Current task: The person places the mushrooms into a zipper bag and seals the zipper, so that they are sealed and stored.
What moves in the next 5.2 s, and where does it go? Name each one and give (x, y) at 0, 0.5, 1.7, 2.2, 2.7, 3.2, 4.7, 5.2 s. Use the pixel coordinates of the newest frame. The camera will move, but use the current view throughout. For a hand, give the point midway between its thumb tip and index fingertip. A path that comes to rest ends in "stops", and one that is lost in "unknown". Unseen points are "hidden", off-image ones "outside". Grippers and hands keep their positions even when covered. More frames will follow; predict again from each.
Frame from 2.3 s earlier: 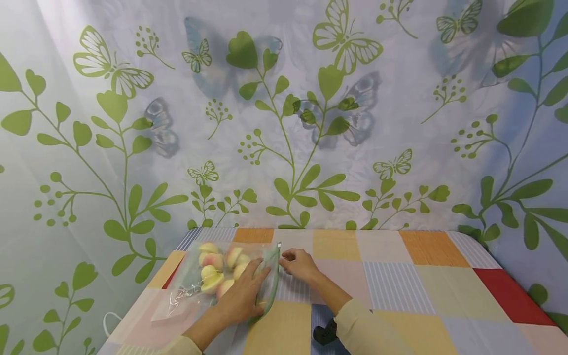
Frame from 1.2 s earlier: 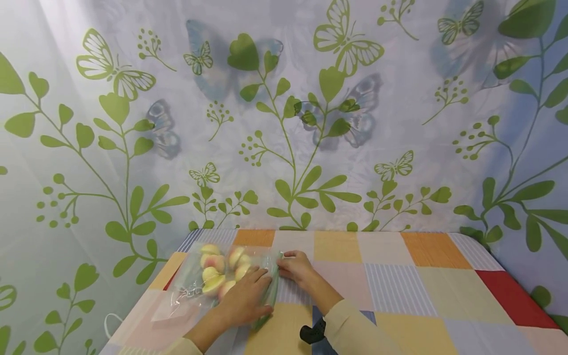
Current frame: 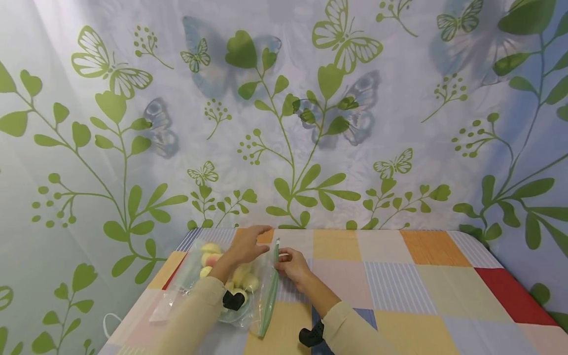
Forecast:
right hand: (279, 260) (278, 262) (279, 245) (280, 248) (279, 254) (279, 258) (278, 265) (277, 269)

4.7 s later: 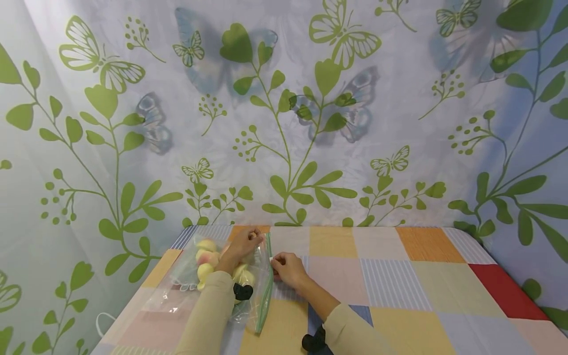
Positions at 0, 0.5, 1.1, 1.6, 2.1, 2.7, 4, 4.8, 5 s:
right hand: (274, 263) (274, 267) (272, 268) (273, 271) (273, 274) (272, 278) (270, 286) (270, 290) (269, 291)

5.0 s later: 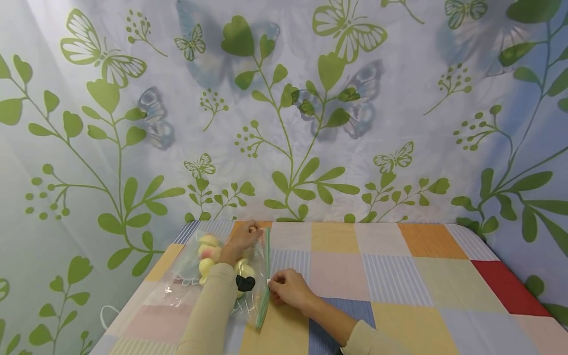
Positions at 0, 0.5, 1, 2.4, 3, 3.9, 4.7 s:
left hand: (264, 232) (264, 231) (265, 230) (265, 230) (265, 230) (267, 231) (274, 238)
right hand: (272, 288) (272, 291) (272, 295) (270, 309) (270, 319) (271, 326) (275, 329)

